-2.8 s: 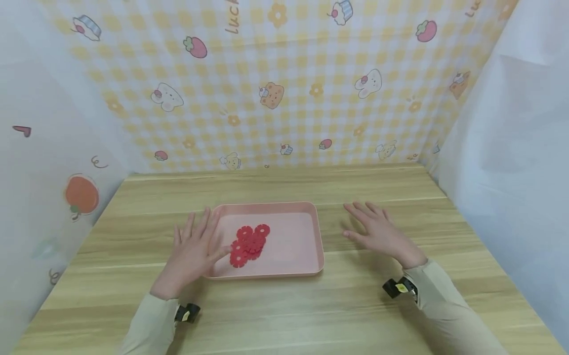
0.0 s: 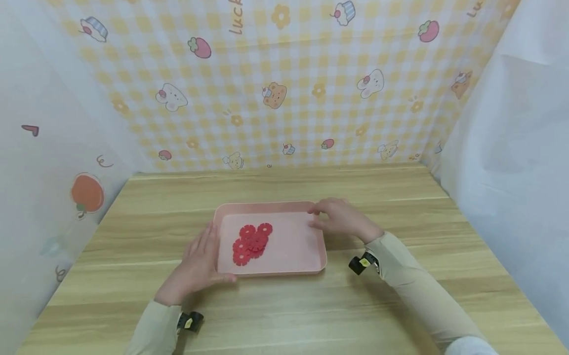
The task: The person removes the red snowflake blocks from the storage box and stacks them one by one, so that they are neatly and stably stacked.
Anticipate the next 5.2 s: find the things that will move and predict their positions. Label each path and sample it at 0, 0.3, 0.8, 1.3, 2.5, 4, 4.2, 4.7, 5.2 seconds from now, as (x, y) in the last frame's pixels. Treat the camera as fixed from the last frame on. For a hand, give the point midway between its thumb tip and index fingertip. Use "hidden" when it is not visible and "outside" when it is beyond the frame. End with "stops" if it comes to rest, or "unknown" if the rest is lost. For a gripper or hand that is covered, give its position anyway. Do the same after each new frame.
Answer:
red snowflake block: (265, 229) (265, 229) (265, 229) (265, 229) (264, 228) (277, 224) (280, 222) (295, 217) (314, 213)
right hand: (305, 218) (296, 214) (283, 211) (273, 211) (259, 231) (272, 227) (276, 224) (290, 220) (310, 215)

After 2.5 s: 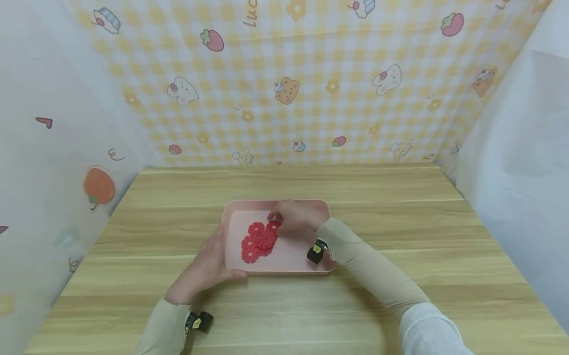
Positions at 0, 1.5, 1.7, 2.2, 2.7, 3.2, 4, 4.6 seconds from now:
red snowflake block: (274, 227) (288, 223) (290, 221) (306, 216) (326, 213) (341, 213) (351, 225) (351, 226)
right hand: (269, 229) (282, 226) (285, 222) (301, 219) (321, 215) (337, 215) (347, 229) (346, 229)

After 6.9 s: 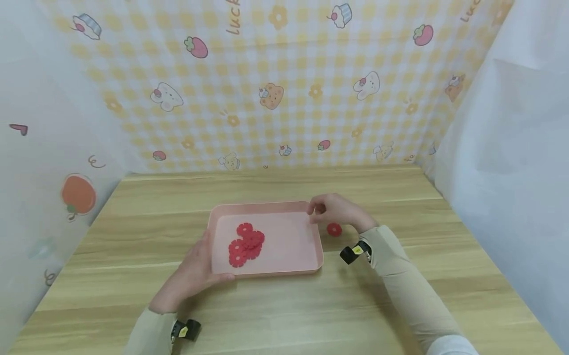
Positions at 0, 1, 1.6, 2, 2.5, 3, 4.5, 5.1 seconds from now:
red snowflake block: (257, 239) (257, 239) (257, 239) (257, 239) (256, 237) (256, 237) (274, 223) (290, 217)
right hand: (306, 218) (284, 226) (265, 228) (255, 235) (248, 241) (249, 243) (269, 227) (285, 220)

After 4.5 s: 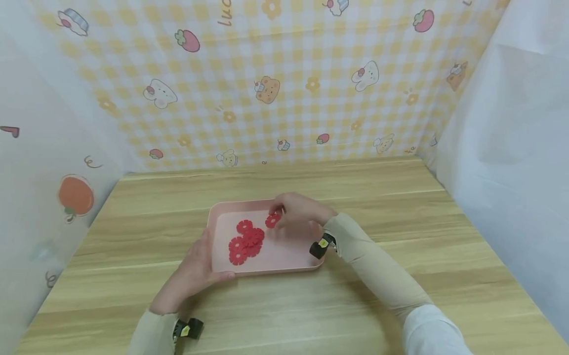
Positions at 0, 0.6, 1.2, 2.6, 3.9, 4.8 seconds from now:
red snowflake block: (273, 220) (289, 214) (307, 212) (336, 222) stops
right hand: (268, 225) (283, 217) (302, 213) (332, 225) (332, 223) (316, 217)

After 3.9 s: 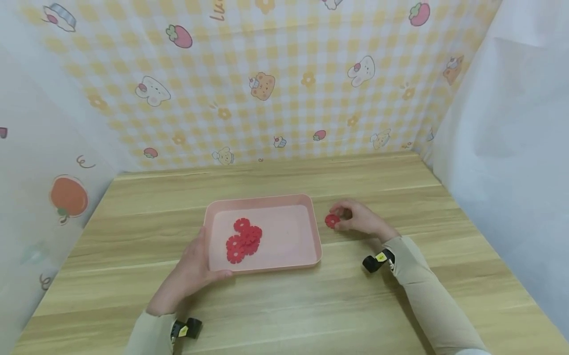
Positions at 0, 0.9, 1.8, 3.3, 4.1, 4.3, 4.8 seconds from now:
red snowflake block: hidden hidden hidden (249, 235) (250, 234) (250, 232) (258, 226)
right hand: (329, 221) (313, 214) (280, 215) (241, 239) (243, 238) (244, 237) (253, 233)

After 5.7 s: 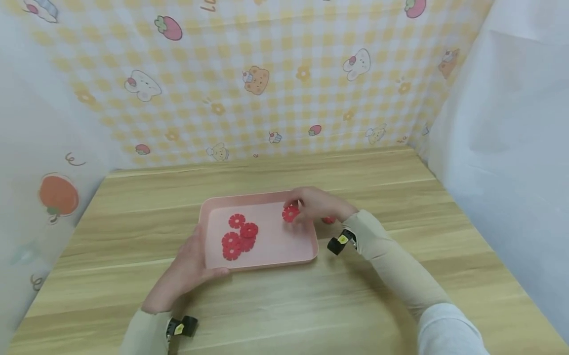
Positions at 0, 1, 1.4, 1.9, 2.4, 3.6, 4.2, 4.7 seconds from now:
red snowflake block: (291, 213) (323, 207) (328, 211) (329, 214) stops
right hand: (284, 216) (317, 209) (323, 214) (324, 218) (325, 219) (321, 205) (308, 200) (297, 201)

